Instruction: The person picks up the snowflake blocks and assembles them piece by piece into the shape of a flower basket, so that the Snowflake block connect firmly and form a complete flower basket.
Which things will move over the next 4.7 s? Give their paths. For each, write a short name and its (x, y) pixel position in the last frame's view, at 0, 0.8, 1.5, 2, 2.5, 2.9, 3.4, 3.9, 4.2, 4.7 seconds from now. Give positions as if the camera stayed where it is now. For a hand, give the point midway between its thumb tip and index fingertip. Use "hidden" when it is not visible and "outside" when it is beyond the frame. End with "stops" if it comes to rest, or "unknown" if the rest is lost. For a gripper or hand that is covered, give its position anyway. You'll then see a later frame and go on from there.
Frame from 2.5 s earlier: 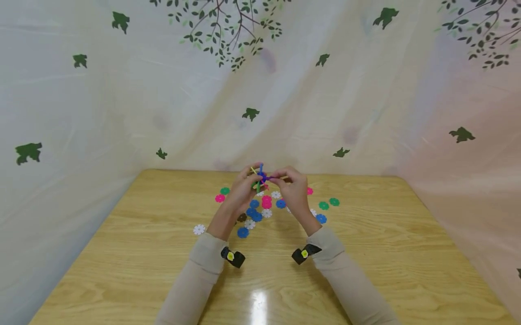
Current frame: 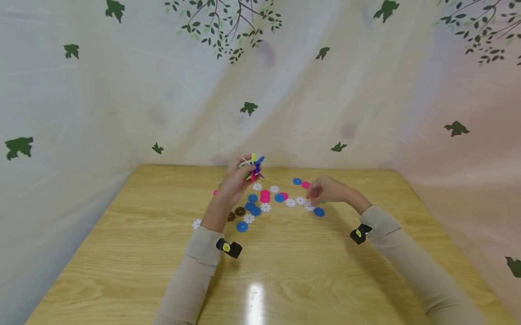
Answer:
multicolored snowflake block assembly: (255, 168) (256, 169) (260, 173) (263, 177) (263, 176) (265, 175) (264, 173) stops
blue snowflake block: (319, 212) (316, 212) (308, 200) (294, 185) (275, 174) (274, 175) (272, 172) stops
left hand: (255, 161) (255, 163) (260, 168) (264, 171) (264, 173) (265, 171) stops
right hand: (311, 202) (317, 213) (307, 198) (294, 182) (279, 174) (275, 173) (275, 171) (274, 174) stops

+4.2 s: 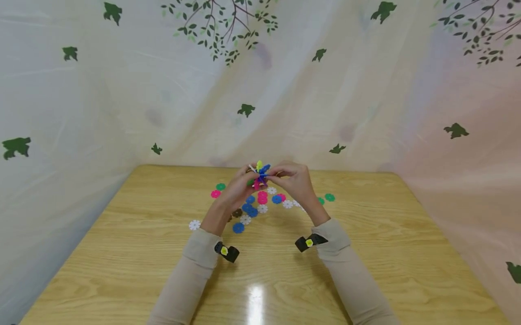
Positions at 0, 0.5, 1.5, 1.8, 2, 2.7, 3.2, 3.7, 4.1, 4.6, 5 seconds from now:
multicolored snowflake block assembly: (260, 175) (257, 173) (255, 172) (256, 173) (254, 172) (251, 170) (250, 169) (250, 170) (251, 172) stops
white snowflake block: (306, 208) (306, 208) (306, 208) (306, 208) (306, 208) (306, 208) (305, 207) (306, 201) (294, 178) (272, 169) (268, 170)
left hand: (261, 170) (259, 169) (258, 164) (259, 165) (257, 165) (255, 166) (253, 163) (255, 164) (256, 166) stops
right hand: (268, 176) (266, 176) (264, 176) (269, 177) (283, 177) (309, 203) (307, 209) (305, 198) (294, 175) (274, 165) (270, 167)

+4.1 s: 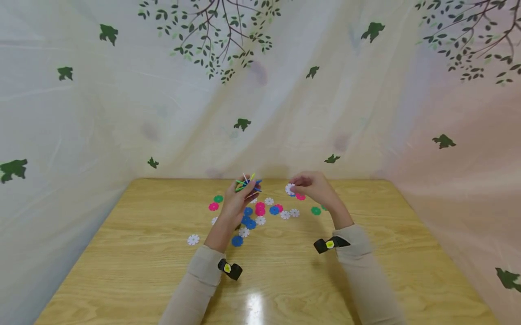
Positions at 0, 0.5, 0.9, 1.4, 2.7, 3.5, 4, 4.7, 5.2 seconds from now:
white snowflake block: (291, 190) (270, 181) (266, 183) (265, 184) (264, 182) (260, 185) (254, 185) (259, 186) (260, 187)
right hand: (291, 186) (271, 178) (267, 180) (267, 181) (266, 180) (263, 185) (287, 206) (295, 215) (294, 217)

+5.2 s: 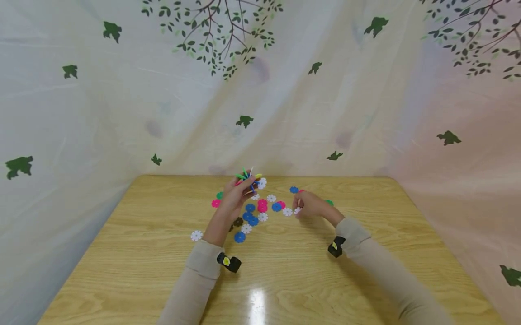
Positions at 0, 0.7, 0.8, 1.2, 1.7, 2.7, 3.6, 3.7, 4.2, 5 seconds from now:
white snowflake block: (261, 183) (266, 189) (266, 191) (268, 192) (269, 193) (269, 193) (256, 195) stops
white snowflake block: (297, 210) (276, 180) (274, 178) (271, 180) (271, 182) (270, 182) (265, 191) (265, 191) (263, 189) (267, 191)
left hand: (254, 174) (258, 179) (258, 180) (261, 180) (263, 180) (264, 180) (260, 178) (260, 178) (257, 177) (260, 180)
right hand: (296, 213) (276, 176) (273, 173) (272, 176) (271, 177) (271, 180) (267, 187) (266, 188) (279, 201) (288, 211)

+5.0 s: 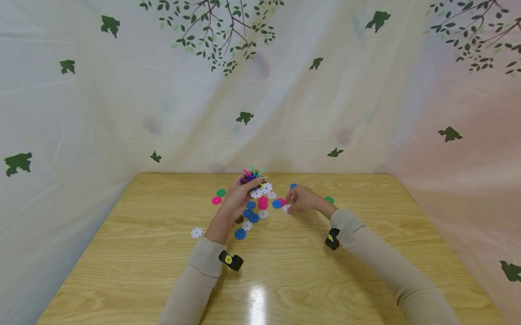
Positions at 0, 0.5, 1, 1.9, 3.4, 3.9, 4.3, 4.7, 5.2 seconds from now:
white snowflake block: (287, 208) (289, 210) (292, 211) (273, 179) (269, 182) (262, 185) (259, 185) hidden hidden
right hand: (288, 208) (290, 210) (291, 208) (275, 175) (271, 179) (268, 182) (289, 192) (308, 199) (317, 205)

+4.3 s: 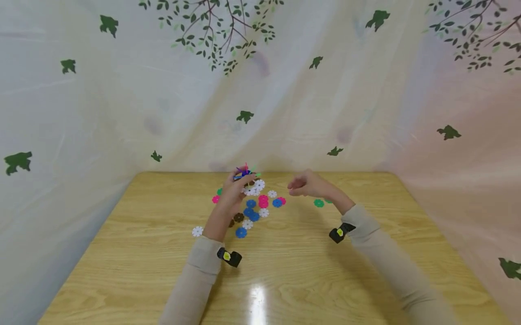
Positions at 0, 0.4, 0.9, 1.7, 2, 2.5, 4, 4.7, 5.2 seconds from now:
green snowflake block: (319, 203) (319, 203) (317, 202) (314, 204) (299, 189) (277, 176) (267, 177) stops
left hand: (252, 171) (257, 179) (259, 180) (260, 182) (259, 181) (259, 179) stops
right hand: (289, 191) (309, 198) (317, 204) (315, 205) (298, 188) (277, 174) (270, 177) stops

